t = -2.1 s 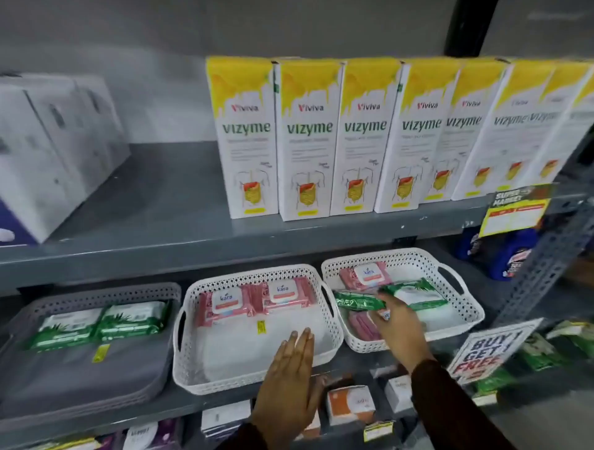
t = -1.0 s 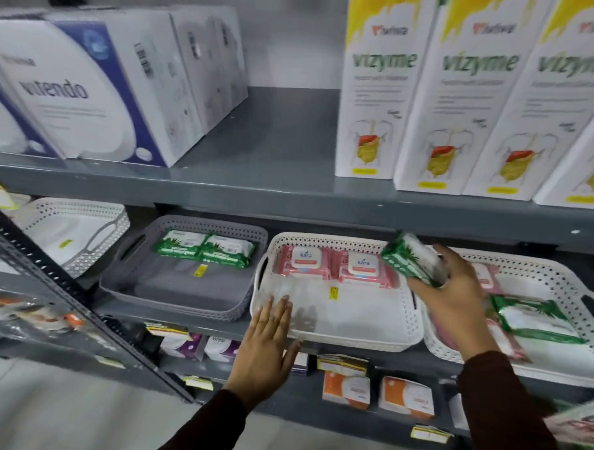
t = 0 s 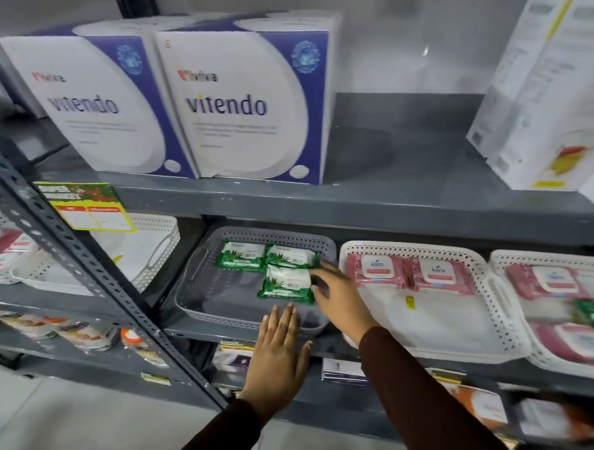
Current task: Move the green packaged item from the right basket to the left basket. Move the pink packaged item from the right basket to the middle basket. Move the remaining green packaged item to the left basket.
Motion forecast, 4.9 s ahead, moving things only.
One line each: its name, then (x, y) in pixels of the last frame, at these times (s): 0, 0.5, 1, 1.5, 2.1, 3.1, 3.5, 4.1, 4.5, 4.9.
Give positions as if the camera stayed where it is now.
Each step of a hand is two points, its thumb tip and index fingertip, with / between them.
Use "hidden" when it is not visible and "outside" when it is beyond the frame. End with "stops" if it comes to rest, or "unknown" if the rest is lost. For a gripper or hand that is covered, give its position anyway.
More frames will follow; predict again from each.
green wipes pack: (587, 310) (587, 310) (587, 310) (587, 310) (587, 310) (587, 310) (591, 329) (547, 317) (415, 273) (247, 278)
pink Kara wipes pack: (570, 341) (570, 341) (583, 329) (484, 293) (480, 307) (459, 306) stops
pink Kara wipes pack: (548, 281) (548, 281) (548, 281) (548, 281) (543, 281) (415, 317) stops
left hand: (308, 342)/(295, 311) (464, 365)/(446, 335) (481, 362)/(464, 329) (477, 365)/(451, 322) (478, 366)/(448, 325) (426, 353)/(399, 317) (471, 365)/(444, 325) (469, 369)/(453, 325) (365, 342)/(348, 307) (248, 339)/(245, 317)
right hand: (316, 288)/(309, 270) (579, 334)/(560, 312) (580, 344)/(583, 329) (473, 298)/(486, 288) (547, 284)/(571, 277) (463, 278)/(462, 297) (590, 323)/outside (589, 354)/outside (429, 306)/(448, 266) (250, 302)/(255, 261)

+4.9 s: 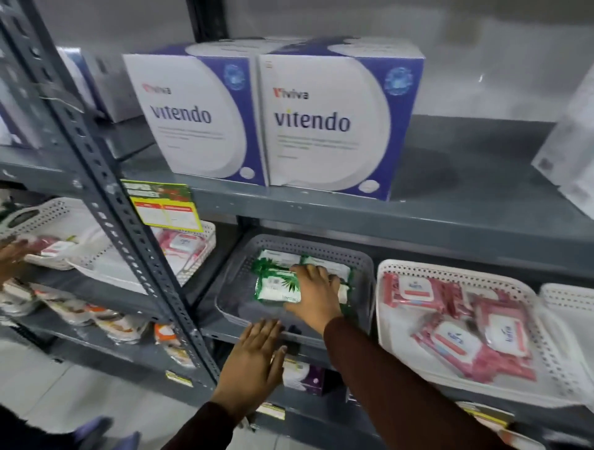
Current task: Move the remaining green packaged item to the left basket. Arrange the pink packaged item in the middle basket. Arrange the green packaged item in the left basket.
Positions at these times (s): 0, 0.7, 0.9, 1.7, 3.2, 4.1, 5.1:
green wipes pack: (340, 295) (340, 295) (340, 295) (340, 295) (340, 295) (323, 292) (319, 298)
pink Kara wipes pack: (504, 335) (503, 328) (506, 331) (523, 335) (492, 333) (496, 340) (496, 340)
pink Kara wipes pack: (457, 344) (457, 344) (454, 345) (425, 323) (430, 320) (418, 325) (418, 325)
left hand: (284, 348)/(280, 326) (413, 318)/(412, 338) (449, 311)/(448, 325) (414, 298)/(430, 305) (435, 293)/(421, 267) (358, 300)/(349, 284) (240, 271)/(263, 284)
right hand: (285, 311)/(292, 271) (485, 348)/(481, 339) (500, 358)/(492, 368) (464, 330)/(448, 318) (500, 297)/(500, 285) (434, 307)/(426, 286) (297, 283)/(288, 278)

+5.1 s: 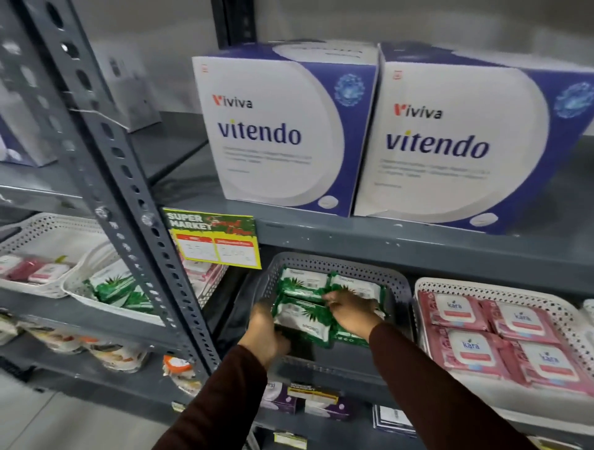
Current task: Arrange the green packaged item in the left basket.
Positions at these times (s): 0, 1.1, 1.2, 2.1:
left hand: (271, 298)/(295, 310) (287, 325)/(312, 295) (288, 324)/(315, 296) (314, 295)/(310, 272)
right hand: (333, 308)/(319, 302) (354, 335)/(344, 306) (355, 331)/(341, 304) (339, 300)/(345, 280)

